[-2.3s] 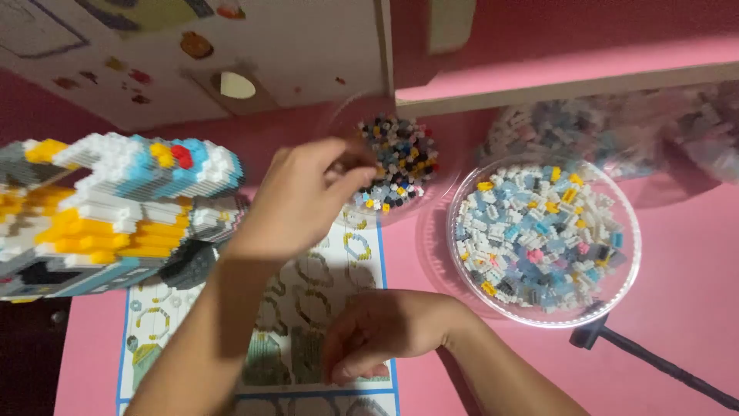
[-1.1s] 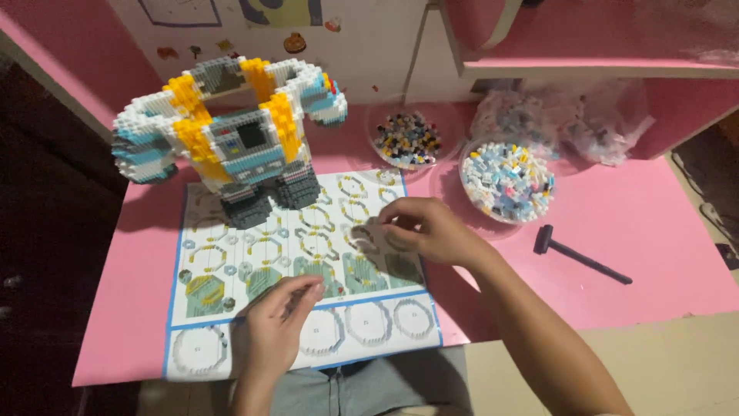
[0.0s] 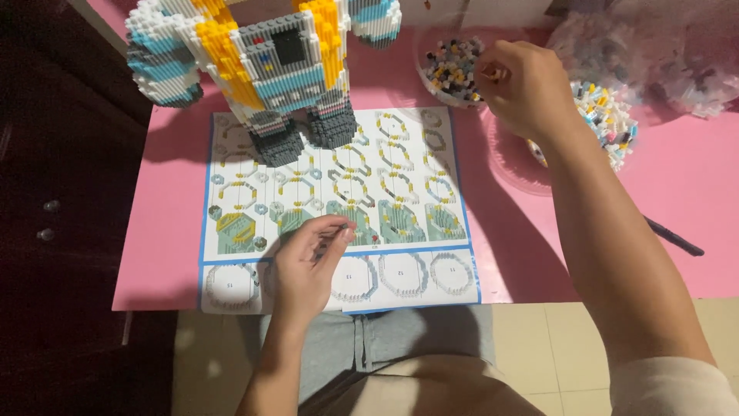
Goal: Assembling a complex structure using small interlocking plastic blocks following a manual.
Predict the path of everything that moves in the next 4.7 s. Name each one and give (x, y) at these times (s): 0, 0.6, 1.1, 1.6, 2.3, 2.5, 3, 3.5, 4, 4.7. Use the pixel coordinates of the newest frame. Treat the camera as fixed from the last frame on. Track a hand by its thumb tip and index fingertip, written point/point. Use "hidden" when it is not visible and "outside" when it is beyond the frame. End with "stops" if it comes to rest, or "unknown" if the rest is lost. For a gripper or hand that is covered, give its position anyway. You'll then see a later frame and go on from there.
left hand: (348, 236)/(348, 222) (341, 234)/(347, 219) (346, 236)/(347, 221) (339, 234)/(338, 222) (431, 166)/(431, 157) (426, 168)/(428, 158) (426, 166)/(429, 157) (443, 223)/(447, 216) (416, 215)/(425, 218) (410, 190)/(416, 186)
right hand: (485, 78)/(481, 75) (486, 87)/(467, 77) (469, 82)/(454, 77) (457, 93)/(455, 74) (662, 159)/(662, 144) (634, 141)/(638, 122) (610, 149)/(612, 131) (461, 235)/(458, 223) (410, 214)/(407, 187) (444, 164)/(441, 167)

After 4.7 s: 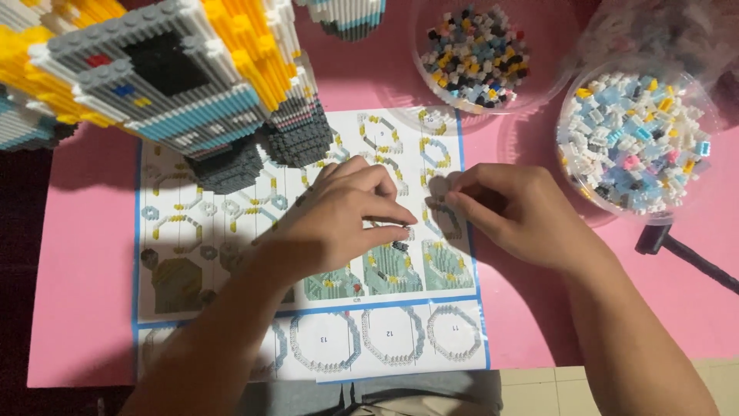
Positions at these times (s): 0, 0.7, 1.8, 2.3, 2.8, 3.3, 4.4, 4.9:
left hand: (406, 235)/(414, 225) (389, 264)/(380, 238) (631, 145)/(636, 131) (650, 193)/(639, 184) (580, 28)/(580, 21) (491, 44)/(508, 46) outside/(729, 18) unknown
right hand: (452, 200)/(447, 201) (417, 234)/(406, 221) (427, 227)/(414, 218) (399, 213)/(395, 209) (415, 237)/(416, 236) (429, 223)/(421, 224) (421, 208)/(402, 198) (454, 193)/(454, 217)

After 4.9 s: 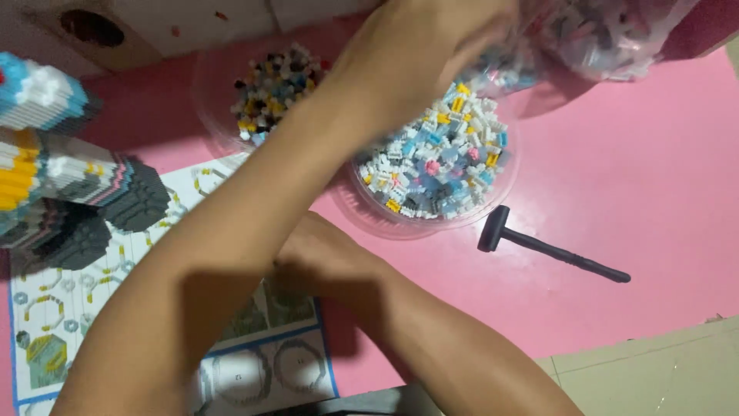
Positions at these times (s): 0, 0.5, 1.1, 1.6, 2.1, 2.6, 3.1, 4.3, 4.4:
small grey block strip: hidden (245, 227) (234, 270) (232, 266) (231, 266) (230, 266) (226, 266) stops
right hand: (288, 223)/(287, 248) (254, 236)/(243, 229) (243, 280)/(228, 274) (237, 276)/(226, 270) (237, 273)/(226, 270) (238, 275)/(228, 271) (233, 274)/(222, 271) (229, 280)/(216, 277) (231, 280)/(218, 276)

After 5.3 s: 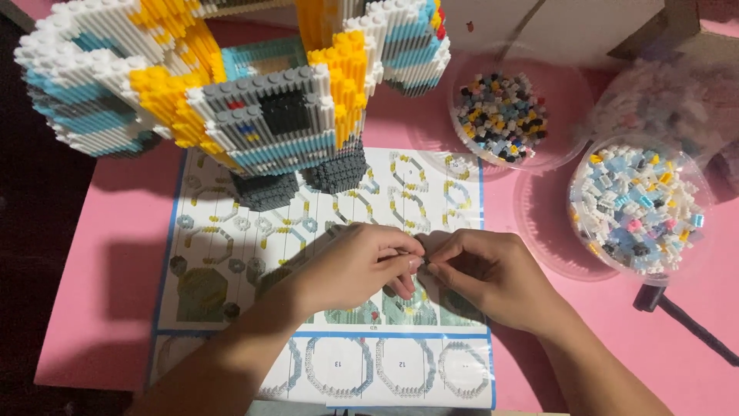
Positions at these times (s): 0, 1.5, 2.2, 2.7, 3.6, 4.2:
small grey block strip: (425, 262) (437, 273) (437, 257) (445, 253) (430, 247) (426, 248)
left hand: (411, 262)/(424, 265) (429, 270)/(427, 274) (427, 263)/(434, 257) (414, 255)/(425, 243) (419, 258)/(430, 251) (419, 258)/(428, 254)
right hand: (433, 270)/(431, 264) (447, 283)/(450, 272) (447, 264)/(442, 254) (447, 266)/(447, 252) (442, 257)/(437, 251) (438, 257)/(432, 251)

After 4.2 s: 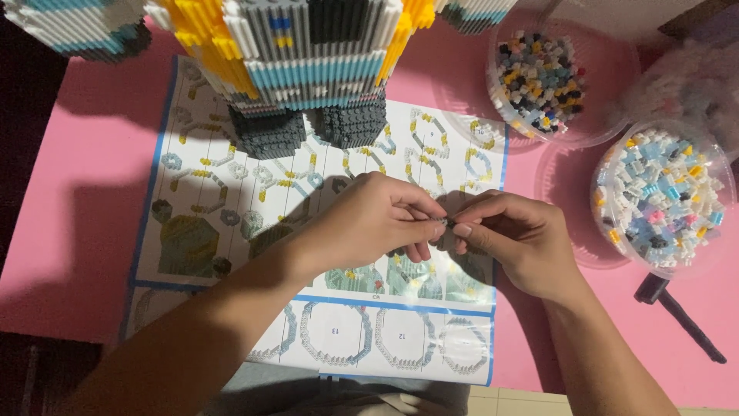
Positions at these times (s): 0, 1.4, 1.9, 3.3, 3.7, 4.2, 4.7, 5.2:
small grey block strip: (447, 221) (445, 225) (445, 222) hidden (455, 212) (511, 218) (497, 184) (513, 169)
left hand: (440, 230)/(448, 227) (439, 231)/(443, 234) (438, 230)/(443, 232) (428, 228)/(430, 226) (431, 204)/(432, 205) (627, 260)/(634, 261) (673, 270)/(674, 252) (679, 266)/(681, 248)
right hand: (458, 231)/(454, 224) (453, 233)/(447, 226) (452, 231)/(447, 226) (471, 240)/(474, 231) (479, 228)/(484, 214) (510, 224)/(515, 209) (508, 186)/(521, 177) (519, 174)/(534, 170)

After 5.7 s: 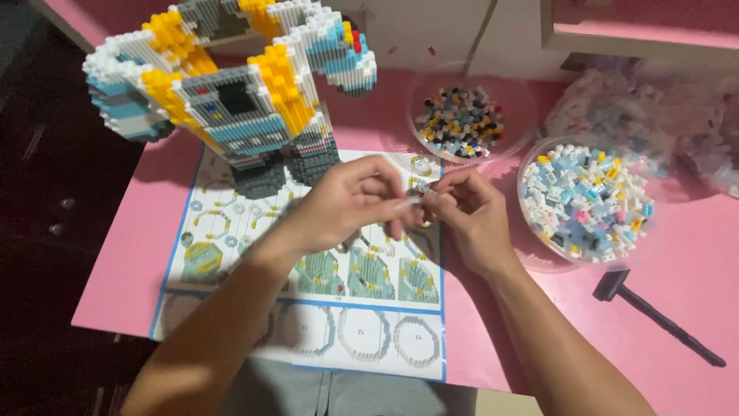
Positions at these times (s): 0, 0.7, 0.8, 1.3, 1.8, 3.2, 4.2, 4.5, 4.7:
small grey block strip: (426, 192) (407, 206) (406, 207) (401, 212) (401, 215) (404, 226) (389, 281) (386, 279) (381, 288)
tiny light grey block: (412, 201) (394, 205) (396, 207) (398, 212) (398, 214) hidden hidden hidden hidden
left hand: (407, 208)/(412, 194) (388, 212)/(401, 197) (389, 211)/(403, 199) (389, 216)/(404, 210) (390, 220)/(403, 216) (388, 225)/(393, 226) (339, 164)/(360, 175) (356, 176)/(372, 184) (367, 182)/(378, 191)
right hand: (432, 197)/(441, 185) (408, 216)/(408, 205) (407, 214)/(405, 205) (409, 219)/(405, 212) (407, 221)/(405, 213) (396, 227)/(397, 218) (385, 291)/(384, 287) (389, 283)/(377, 279) (387, 293)/(376, 287)

